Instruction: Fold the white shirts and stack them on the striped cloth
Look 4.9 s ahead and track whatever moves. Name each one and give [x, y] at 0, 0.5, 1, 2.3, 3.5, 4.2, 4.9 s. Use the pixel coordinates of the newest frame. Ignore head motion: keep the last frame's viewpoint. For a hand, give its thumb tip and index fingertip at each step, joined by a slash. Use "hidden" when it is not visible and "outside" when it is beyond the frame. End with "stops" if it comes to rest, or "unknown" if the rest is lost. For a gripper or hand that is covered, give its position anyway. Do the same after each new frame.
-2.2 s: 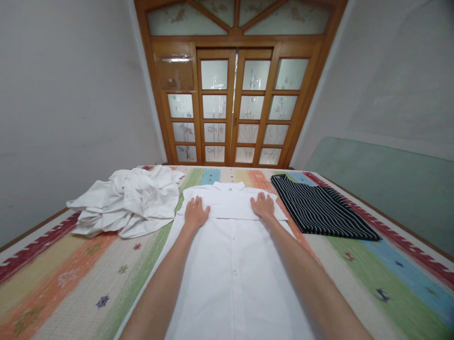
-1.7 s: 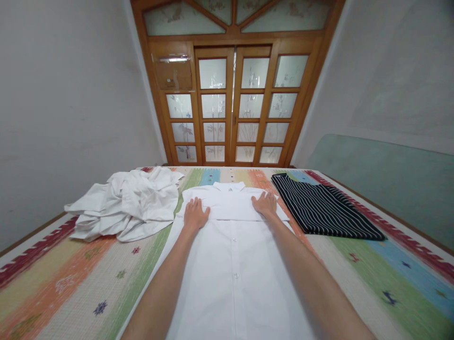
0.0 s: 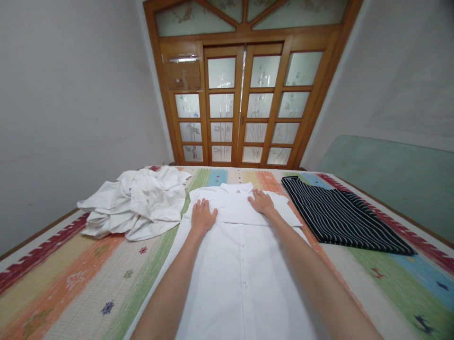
white button-up shirt: [242, 263] [242, 262] [242, 262] [242, 264] [244, 268] stops
right hand: [250, 198]/[253, 191] [255, 197]/[265, 194] [258, 200]/[261, 194] [263, 226]/[261, 213] [314, 262]/[310, 247] [316, 260]/[307, 248] [322, 273]/[314, 259]

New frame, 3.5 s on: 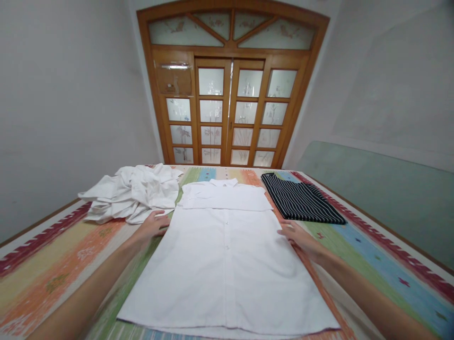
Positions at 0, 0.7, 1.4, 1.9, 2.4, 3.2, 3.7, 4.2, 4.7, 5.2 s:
white button-up shirt: [227, 238] [227, 238] [227, 238] [228, 239] [229, 239] [228, 242] [228, 240] [227, 223] stops
left hand: [171, 217]/[166, 213] [174, 226]/[175, 221] [174, 222]/[172, 226] [173, 218]/[167, 227] [177, 222]/[171, 227] [171, 231]/[164, 227] [169, 229]/[171, 221] [176, 211]/[173, 209] [176, 213]/[173, 201] [178, 213]/[176, 201]
right hand: [278, 230]/[277, 222] [278, 227]/[275, 222] [281, 234]/[279, 229] [284, 224]/[285, 228] [276, 223]/[278, 227] unknown

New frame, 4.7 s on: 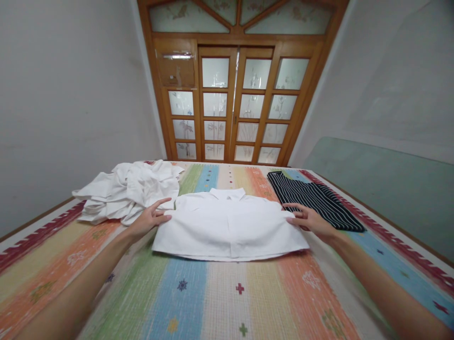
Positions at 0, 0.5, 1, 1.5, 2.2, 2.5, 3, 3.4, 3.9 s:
left hand: [173, 217]/[171, 201] [176, 216]/[175, 202] [174, 203]/[172, 199] [168, 234]/[163, 225] [166, 242]/[159, 225] [165, 245]/[158, 230] [164, 245]/[158, 234] [168, 237]/[163, 221] [170, 213]/[170, 212]
right hand: [286, 219]/[282, 208] [284, 219]/[278, 208] [282, 209]/[279, 203] [292, 237]/[292, 226] [297, 249]/[297, 230] [298, 252]/[297, 234] [297, 251]/[298, 235] [296, 242]/[295, 225] [290, 217]/[286, 215]

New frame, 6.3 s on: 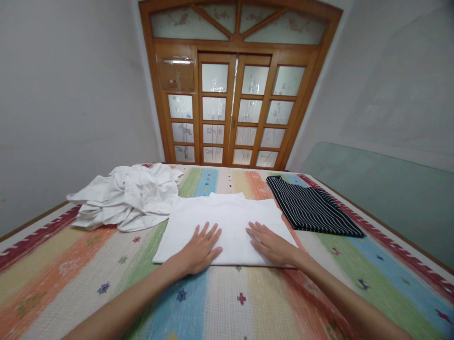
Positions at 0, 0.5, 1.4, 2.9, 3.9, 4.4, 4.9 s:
white button-up shirt: [228, 230] [225, 230] [239, 246] [225, 238] [228, 230] [228, 242] [227, 245]
left hand: [221, 249]/[221, 231] [247, 261]/[249, 237] [213, 246]/[225, 233] [197, 219]/[196, 211] [190, 189]/[184, 193] [199, 214]/[194, 212] [217, 227]/[219, 215]
right hand: [251, 242]/[245, 230] [220, 204]/[222, 197] [242, 209]/[250, 199] [255, 221]/[252, 210] [279, 194]/[279, 192] [256, 212]/[255, 209] [227, 250]/[224, 229]

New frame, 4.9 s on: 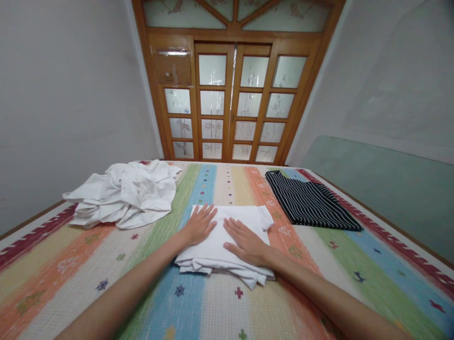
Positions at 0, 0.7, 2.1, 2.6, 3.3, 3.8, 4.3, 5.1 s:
white button-up shirt: [226, 241] [232, 246] [237, 242] [240, 240] [269, 213] [315, 183] [311, 195] [309, 198]
left hand: [215, 223]/[218, 211] [224, 266]/[227, 237] [207, 234]/[201, 227] [218, 229]/[209, 234] [246, 209]/[236, 194] [295, 181]/[280, 172] [295, 207]/[285, 196] [208, 189]/[209, 190]
right hand: [226, 246]/[223, 225] [246, 241]/[242, 223] [262, 245]/[265, 235] [260, 239]/[263, 235] [283, 205]/[281, 199] [324, 180]/[323, 176] unknown

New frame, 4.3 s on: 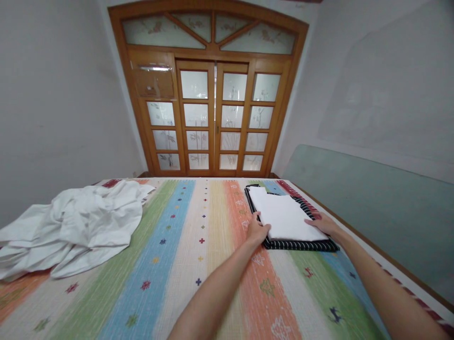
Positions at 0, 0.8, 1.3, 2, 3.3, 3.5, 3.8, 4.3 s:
white button-up shirt: [285, 215] [270, 232] stops
white button-up shirt: [92, 223] [92, 223] [94, 216] [90, 221] [98, 224] [114, 227] [150, 226] [168, 249]
left hand: [271, 228]/[262, 215] [175, 214]/[178, 215] [108, 223]/[105, 225] [127, 215]/[130, 208] [166, 214]/[163, 227] [172, 225]/[173, 225] [159, 237]/[160, 216] [164, 240]/[165, 234]

